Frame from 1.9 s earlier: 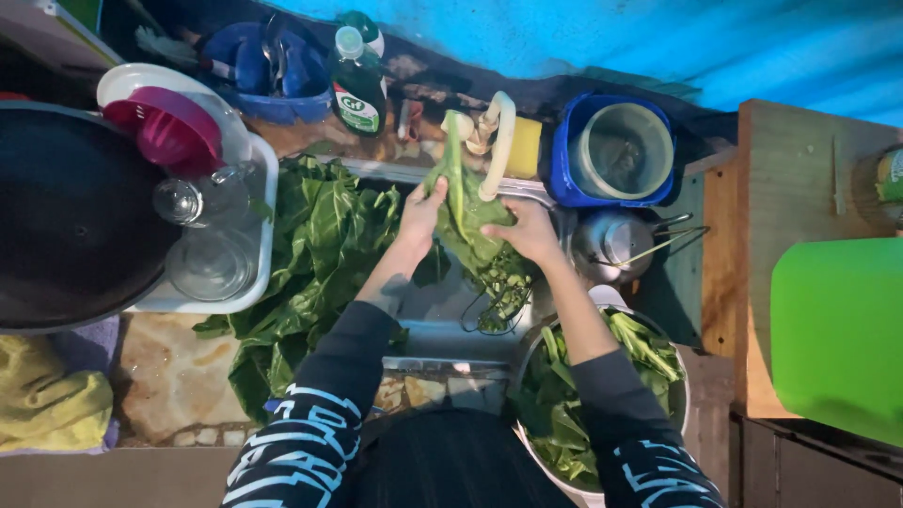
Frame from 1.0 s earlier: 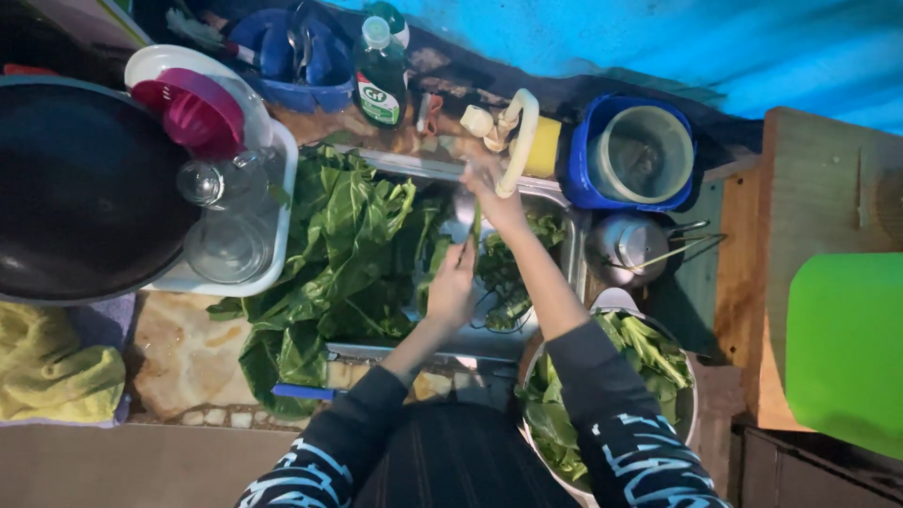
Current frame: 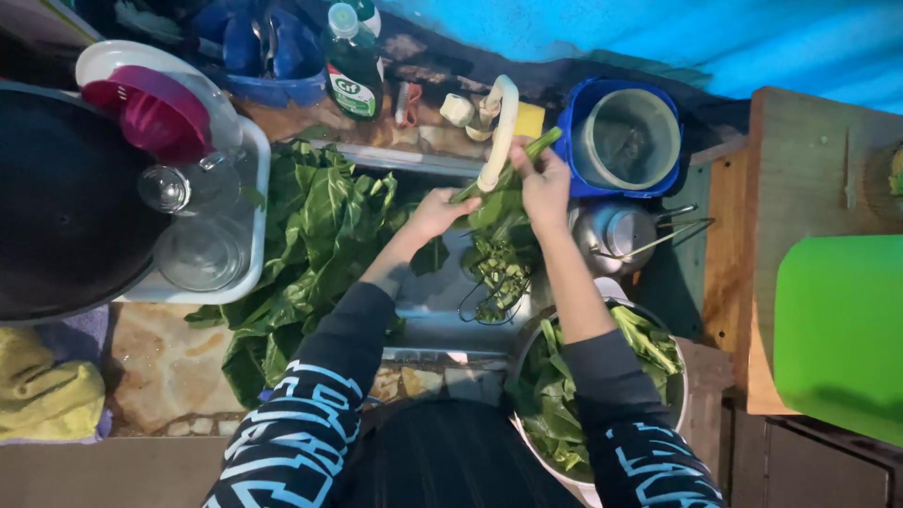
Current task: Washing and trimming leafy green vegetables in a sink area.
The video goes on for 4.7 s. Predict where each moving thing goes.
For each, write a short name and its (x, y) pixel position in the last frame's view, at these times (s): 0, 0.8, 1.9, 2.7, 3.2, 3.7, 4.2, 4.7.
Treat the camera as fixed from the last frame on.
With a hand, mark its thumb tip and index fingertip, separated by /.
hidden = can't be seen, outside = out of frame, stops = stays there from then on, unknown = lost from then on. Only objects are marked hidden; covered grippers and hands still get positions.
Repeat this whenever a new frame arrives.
long chard leaf with pale stalk: (497, 195) (503, 197) (478, 197) (449, 207) (491, 214) (678, 325) (614, 417) (613, 418)
left hand: (477, 206)/(469, 202) (432, 221)/(434, 219) (428, 233)/(427, 211) (430, 186)/(450, 192) (461, 242)/(459, 233) (418, 292)/(422, 284) (441, 316)/(443, 301) (560, 398)/(588, 395)
right hand: (513, 150)/(513, 143) (566, 151)/(564, 150) (515, 152)/(512, 151) (470, 195)/(466, 182) (514, 197)/(513, 200) (720, 319)/(727, 304) (638, 425)/(669, 415) (621, 426)/(641, 398)

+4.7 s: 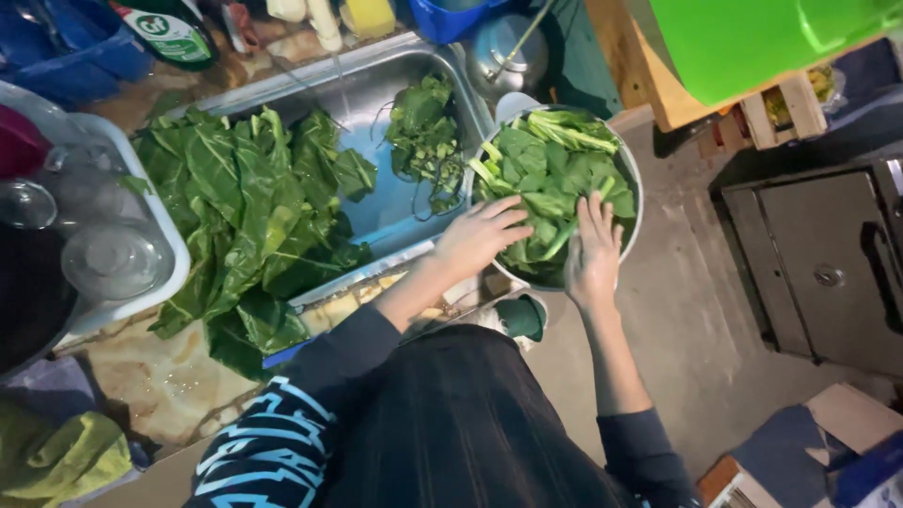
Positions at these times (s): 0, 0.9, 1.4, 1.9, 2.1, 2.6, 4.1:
long chard leaf with pale stalk: (559, 234) (537, 221) hidden hidden hidden hidden hidden
small green leaf piece: hidden hidden (322, 178) (298, 118) (281, 85) (261, 108) (276, 112)
left hand: (509, 246)/(533, 228) (372, 237)/(376, 219) (285, 295)/(281, 280) (303, 273)/(303, 257) (323, 206)/(320, 190) (287, 101)/(281, 98) (281, 122)/(282, 117)
right hand: (578, 238)/(582, 202) (446, 147)/(434, 115) (344, 181)/(344, 162) (311, 98)/(318, 97) (299, 96)/(291, 58) (285, 74)/(294, 90) (306, 91)/(302, 89)

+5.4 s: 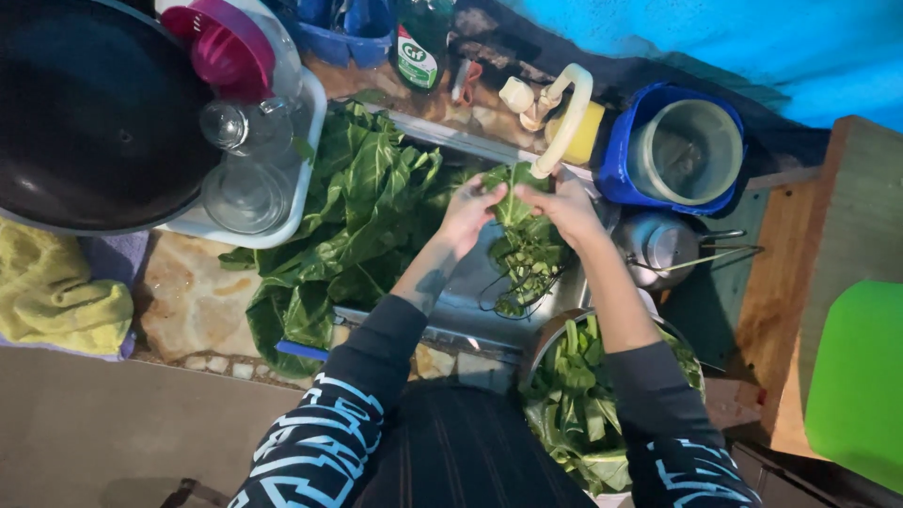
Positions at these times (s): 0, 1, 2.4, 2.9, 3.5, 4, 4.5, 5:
small green leaf piece: (512, 190) (518, 180) (660, 373) hidden hidden hidden hidden hidden
broad veined chard leaf: hidden hidden hidden (488, 208) (471, 194) (495, 213) (534, 222) (510, 189)
left hand: (503, 186)/(504, 178) (534, 197)/(519, 180) (457, 259)/(455, 254) (438, 231)/(432, 202) (408, 220)/(407, 195) (398, 224)/(396, 198) (500, 187)/(498, 183) (495, 174)/(497, 169)
right hand: (526, 186)/(531, 168) (526, 180)/(534, 166) (646, 405)/(657, 396) (627, 401)/(647, 387) (481, 218)/(484, 207) (503, 199)/(517, 199) (555, 212)/(562, 176) (527, 162)/(542, 156)

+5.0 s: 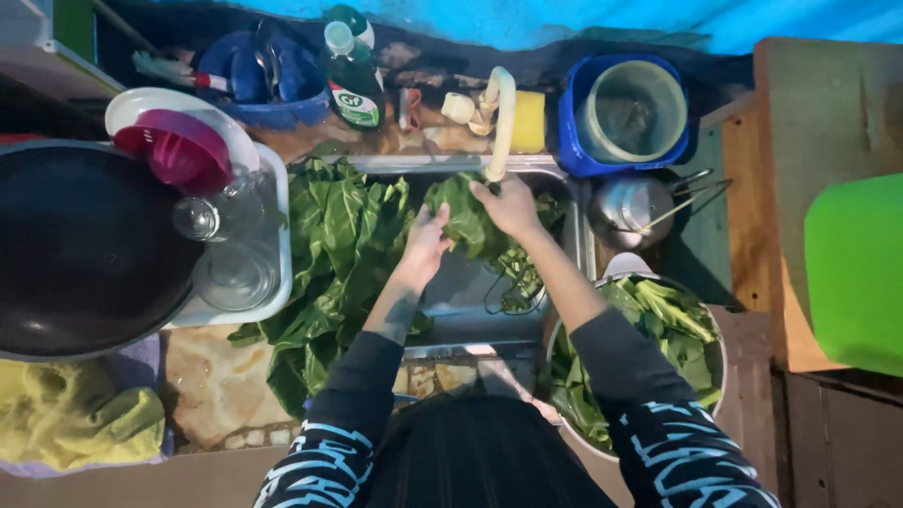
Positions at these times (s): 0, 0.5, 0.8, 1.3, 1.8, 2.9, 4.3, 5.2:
broad veined chard leaf: (466, 214) (467, 242) (464, 239) (464, 214) (484, 225) (482, 230) (534, 182) (549, 176)
left hand: (446, 206)/(448, 198) (457, 261)/(468, 255) (428, 271)/(443, 254) (428, 250)/(400, 217) (474, 195)/(472, 184) (493, 167)/(491, 171) (448, 220)/(453, 210) (460, 209)/(462, 185)
right hand: (472, 186)/(486, 174) (461, 188)/(464, 206) (457, 189)/(462, 190) (470, 199)/(470, 179) (478, 213)/(483, 202) (496, 151)/(474, 159) (640, 109)/(621, 120) (668, 110)/(649, 115)

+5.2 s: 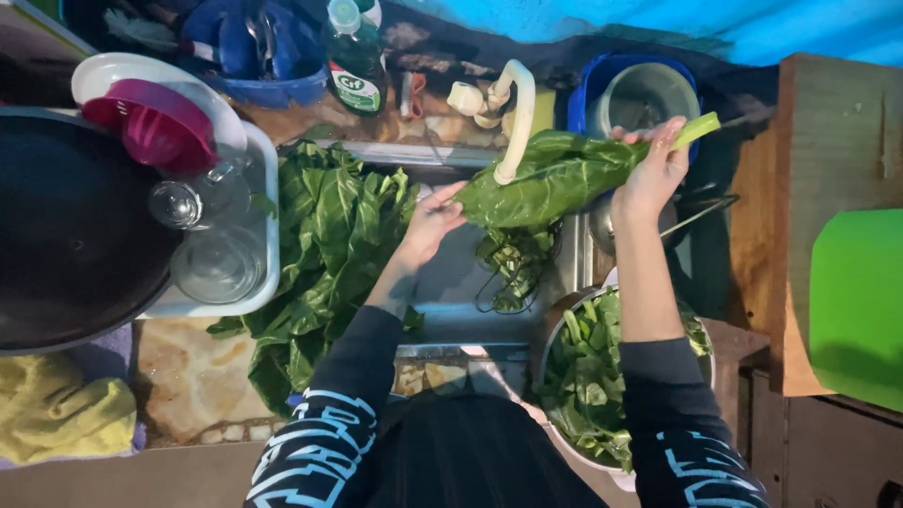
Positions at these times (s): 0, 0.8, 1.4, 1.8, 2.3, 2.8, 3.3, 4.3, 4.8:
broad veined chard leaf: (553, 181) (473, 207) (453, 207) (461, 202) (457, 199) (447, 206) (425, 226) (434, 192) (471, 196)
left hand: (460, 207)/(464, 184) (471, 182)/(467, 176) (442, 191)/(441, 180) (425, 184)/(419, 174) (457, 210)/(456, 188) (401, 219)/(409, 206) (378, 251)/(390, 240) (382, 234)/(380, 218) (457, 194)/(427, 155)
right hand: (679, 124)/(659, 127) (480, 178)/(464, 178) (441, 159)/(444, 160) (469, 145)/(483, 136) (439, 183)/(442, 154) (456, 181)/(457, 148) (453, 188)/(454, 140) (473, 159)/(469, 155) (483, 174)/(479, 158)

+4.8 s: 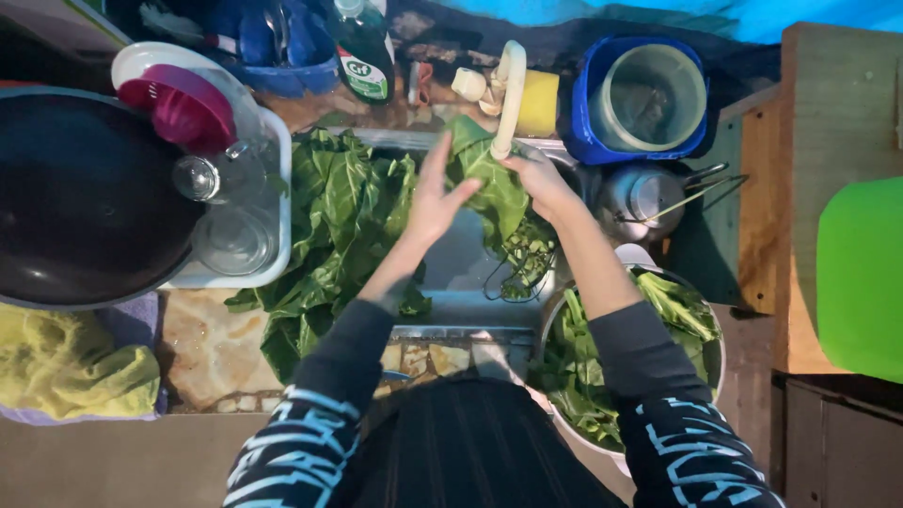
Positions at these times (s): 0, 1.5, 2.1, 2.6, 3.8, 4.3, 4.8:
broad veined chard leaf: (488, 181) (633, 303) (656, 346) (643, 329) (648, 330) hidden hidden
large pointed chard leaf: hidden hidden hidden (413, 209) (439, 199) (475, 202) (446, 205)
left hand: (474, 178)/(444, 139) (475, 257)/(474, 231) (467, 292)/(470, 275) (451, 299)/(450, 283) (461, 281)/(463, 252) (467, 186)/(453, 168) (414, 183)/(417, 178)
right hand: (500, 158)/(496, 142) (652, 299)/(675, 302) (649, 383)/(683, 353) (608, 365)/(667, 333) (453, 172)/(439, 182) (489, 151)/(478, 158) (479, 172)/(492, 157)

